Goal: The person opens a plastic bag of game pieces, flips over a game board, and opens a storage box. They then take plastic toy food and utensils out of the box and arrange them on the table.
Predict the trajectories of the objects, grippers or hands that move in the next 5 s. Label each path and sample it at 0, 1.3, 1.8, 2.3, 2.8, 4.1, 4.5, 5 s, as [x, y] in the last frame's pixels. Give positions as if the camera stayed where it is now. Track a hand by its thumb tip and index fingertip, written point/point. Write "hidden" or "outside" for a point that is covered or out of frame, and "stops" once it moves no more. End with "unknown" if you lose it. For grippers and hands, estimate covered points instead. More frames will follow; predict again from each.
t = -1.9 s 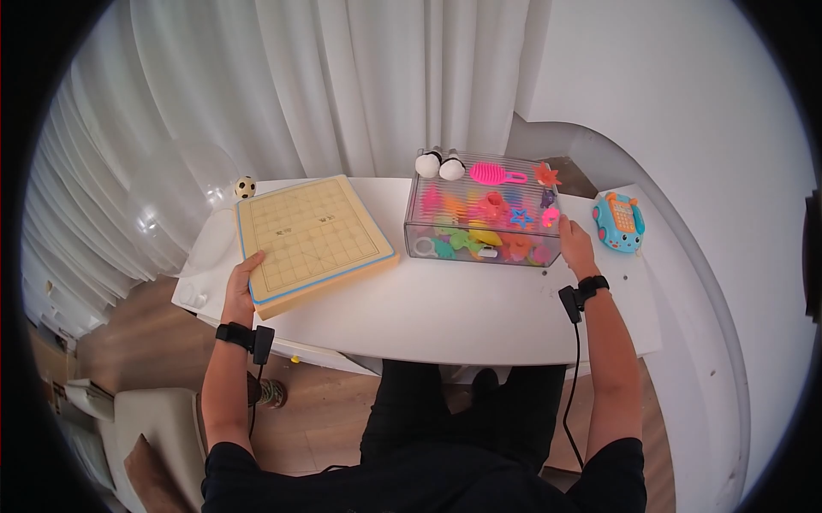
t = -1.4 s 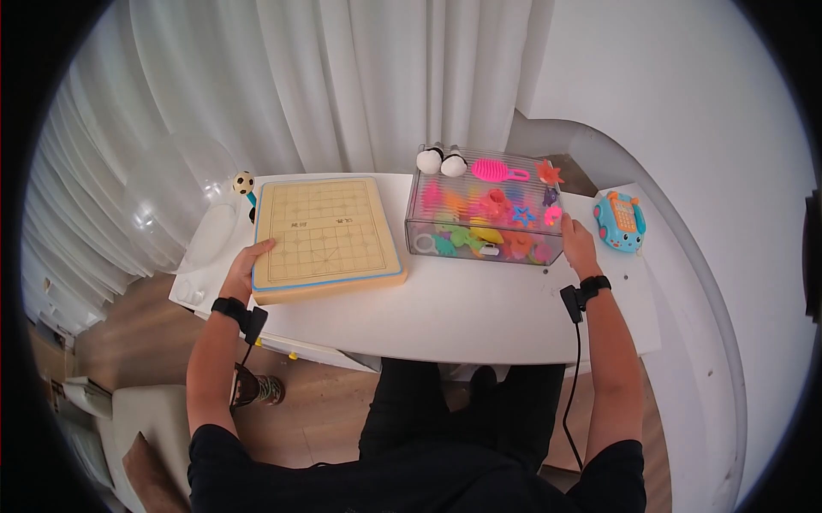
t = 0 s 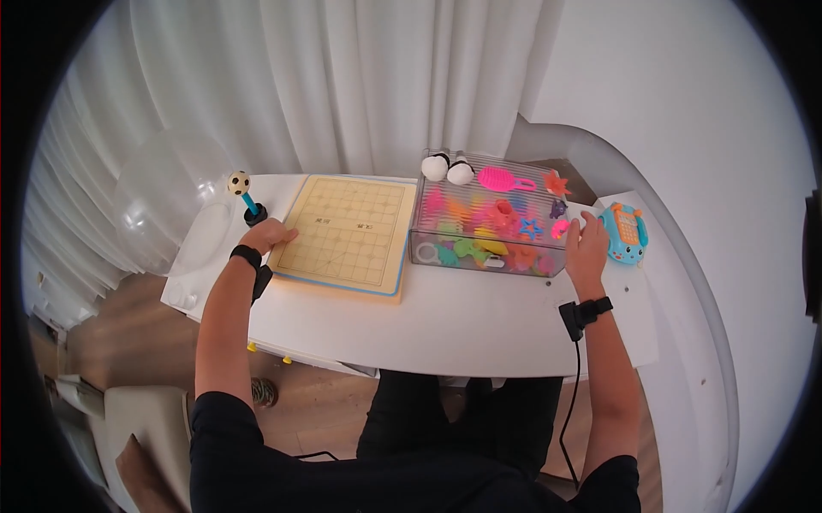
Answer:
left hand: [297, 232]/[289, 240] [292, 237]/[287, 239] [290, 300]/[278, 244] [292, 281]/[275, 231] [291, 274]/[277, 224] [299, 248]/[279, 234] [285, 235]/[278, 235] [277, 236]/[284, 242]
right hand: [574, 221]/[581, 216] [392, 296]/[408, 273] [392, 303]/[410, 268] [388, 285]/[405, 256] [383, 278]/[404, 252] [388, 285]/[400, 262] [386, 288]/[405, 250] [389, 283]/[404, 253]

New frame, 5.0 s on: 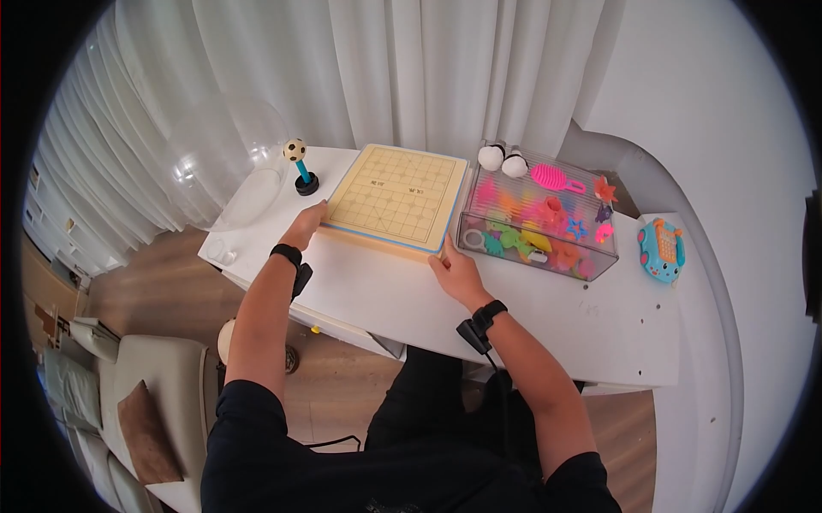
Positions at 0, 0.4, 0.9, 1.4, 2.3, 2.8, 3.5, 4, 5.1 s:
clear plastic storage box drawer: [537, 233] [537, 233] [537, 233] [537, 233] [539, 235] [536, 242] [534, 259] [533, 262] [528, 257]
left hand: [325, 203]/[331, 211] [332, 214]/[327, 202] [333, 214]/[329, 204] [331, 214]/[331, 204] [493, 200]/[468, 172] [492, 201]/[471, 172] stops
right hand: [431, 260]/[449, 234] [433, 257]/[448, 235] [433, 255]/[443, 236] [434, 255]/[443, 236] [539, 268]/[545, 255] [538, 263]/[540, 260] [536, 292]/[538, 290] [537, 299]/[540, 297] [600, 267]/[604, 264]

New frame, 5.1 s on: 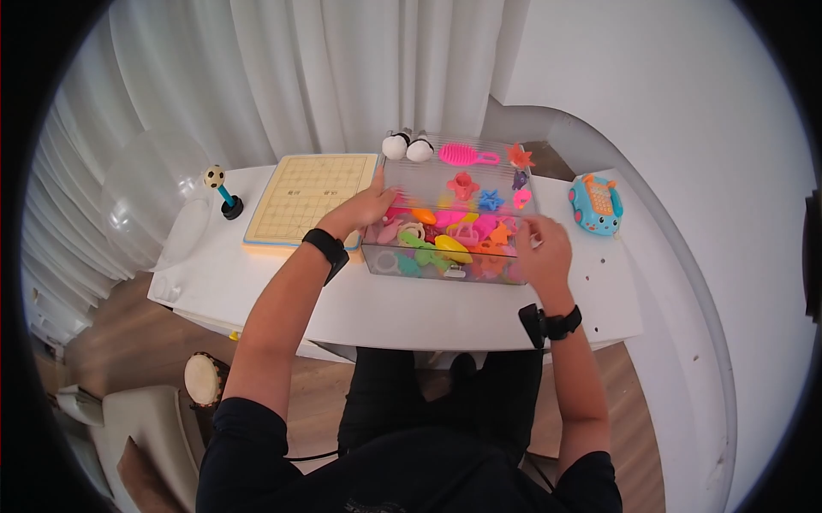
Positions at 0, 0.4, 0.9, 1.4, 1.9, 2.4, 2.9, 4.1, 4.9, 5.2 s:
left hand: [393, 189]/[376, 164] [392, 188]/[378, 165] [388, 184]/[375, 162] [393, 182]/[383, 161] [391, 181]/[378, 164] [391, 181]/[378, 163] [389, 178]/[373, 165] [318, 263]/[316, 213] [321, 250]/[316, 205] [342, 214]/[325, 192]
right hand: [519, 231]/[524, 227] [533, 222]/[541, 207] [533, 216]/[535, 198] [547, 212]/[537, 205] [531, 231]/[522, 224] [530, 233]/[524, 225] [530, 236]/[525, 228] [541, 232]/[535, 228] [542, 227]/[532, 228] [542, 224]/[532, 229]

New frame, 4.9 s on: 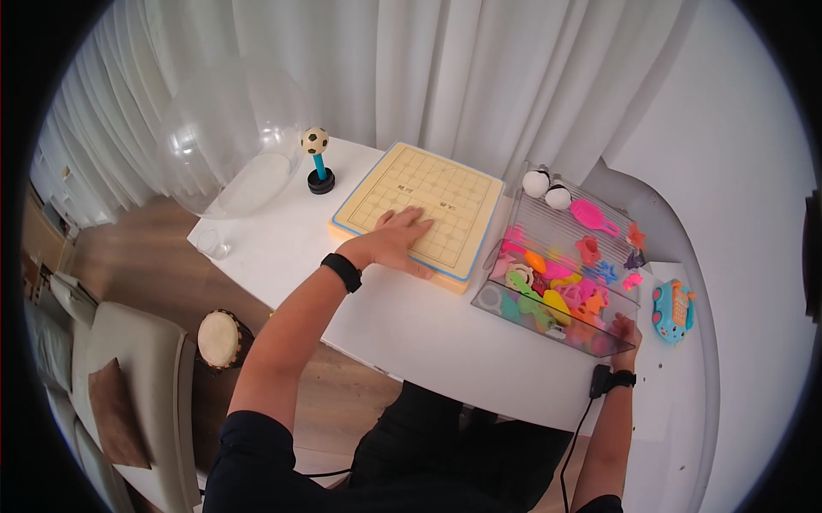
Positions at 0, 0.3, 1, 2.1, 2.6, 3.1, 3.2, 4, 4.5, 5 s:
left hand: [423, 272]/[431, 220] [462, 244]/[444, 208] [378, 198]/[350, 183] [382, 201]/[353, 186] [378, 204]/[351, 190] [376, 203]/[350, 191] [376, 203]/[350, 191] [378, 205]/[352, 188] [436, 204]/[416, 184] [531, 251]/[525, 229]
right hand: [628, 318]/[618, 314] [630, 316]/[617, 315] [656, 321]/[648, 315] [435, 312]/[468, 274] [438, 318]/[465, 278] [440, 318]/[463, 275] unknown

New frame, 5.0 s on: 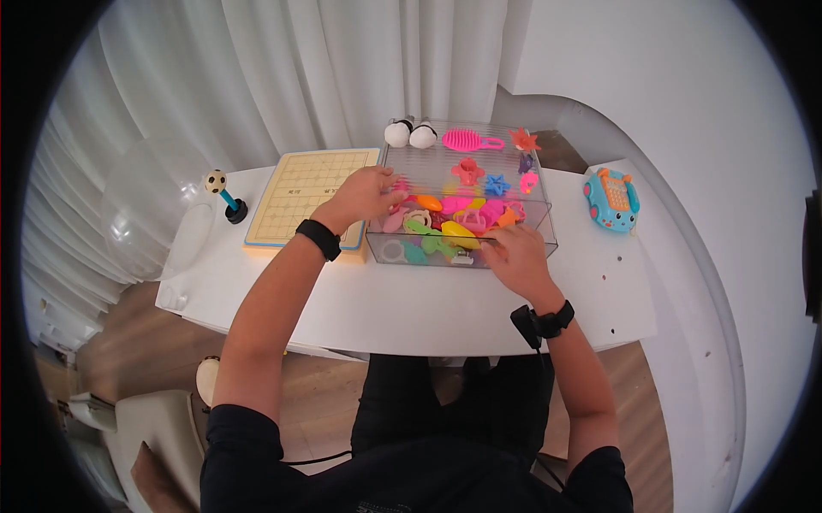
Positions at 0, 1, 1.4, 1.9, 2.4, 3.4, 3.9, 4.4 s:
left hand: [402, 196]/[395, 179] [409, 195]/[389, 177] [409, 193]/[392, 175] [401, 190]/[390, 171] [392, 188]/[389, 168] [455, 194]/[458, 180] [457, 196]/[460, 182] [461, 199]/[457, 183]
right hand: [489, 249]/[489, 240] [491, 253]/[493, 251] [490, 252]/[493, 250] [489, 254]/[491, 251] [495, 257]/[494, 250] [490, 259]/[492, 258] stops

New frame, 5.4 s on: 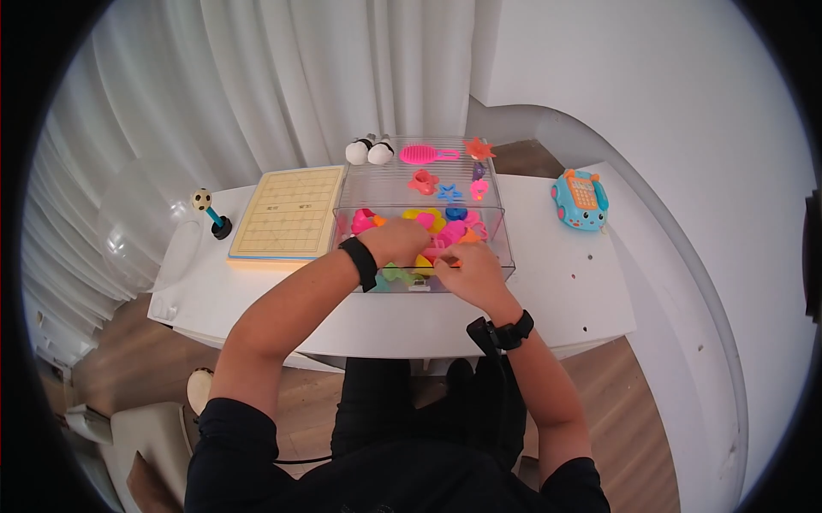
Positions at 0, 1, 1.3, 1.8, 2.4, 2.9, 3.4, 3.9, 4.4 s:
yellow toy banana: [423, 264] [451, 234] [533, 212] [516, 246] [515, 246] [510, 246] [512, 245] stops
orange toy carrot: [379, 221] [379, 221] [379, 221] [379, 221] hidden hidden hidden [501, 213] [548, 224]
left hand: [409, 260]/[411, 253] [437, 244]/[449, 218] [389, 197]/[387, 176] [384, 207]/[384, 196] [396, 249]/[395, 243] [398, 240]/[399, 238] [397, 243]/[401, 235] [495, 235]/[506, 217] [457, 232]/[463, 206]
right hand: [442, 265]/[443, 260] [452, 251]/[460, 229] [531, 216]/[535, 222] [510, 253]/[522, 247] [513, 251]/[527, 245] [515, 250]/[527, 245] [514, 251]/[526, 246] [535, 215]/[516, 224] [543, 223]/[550, 223]

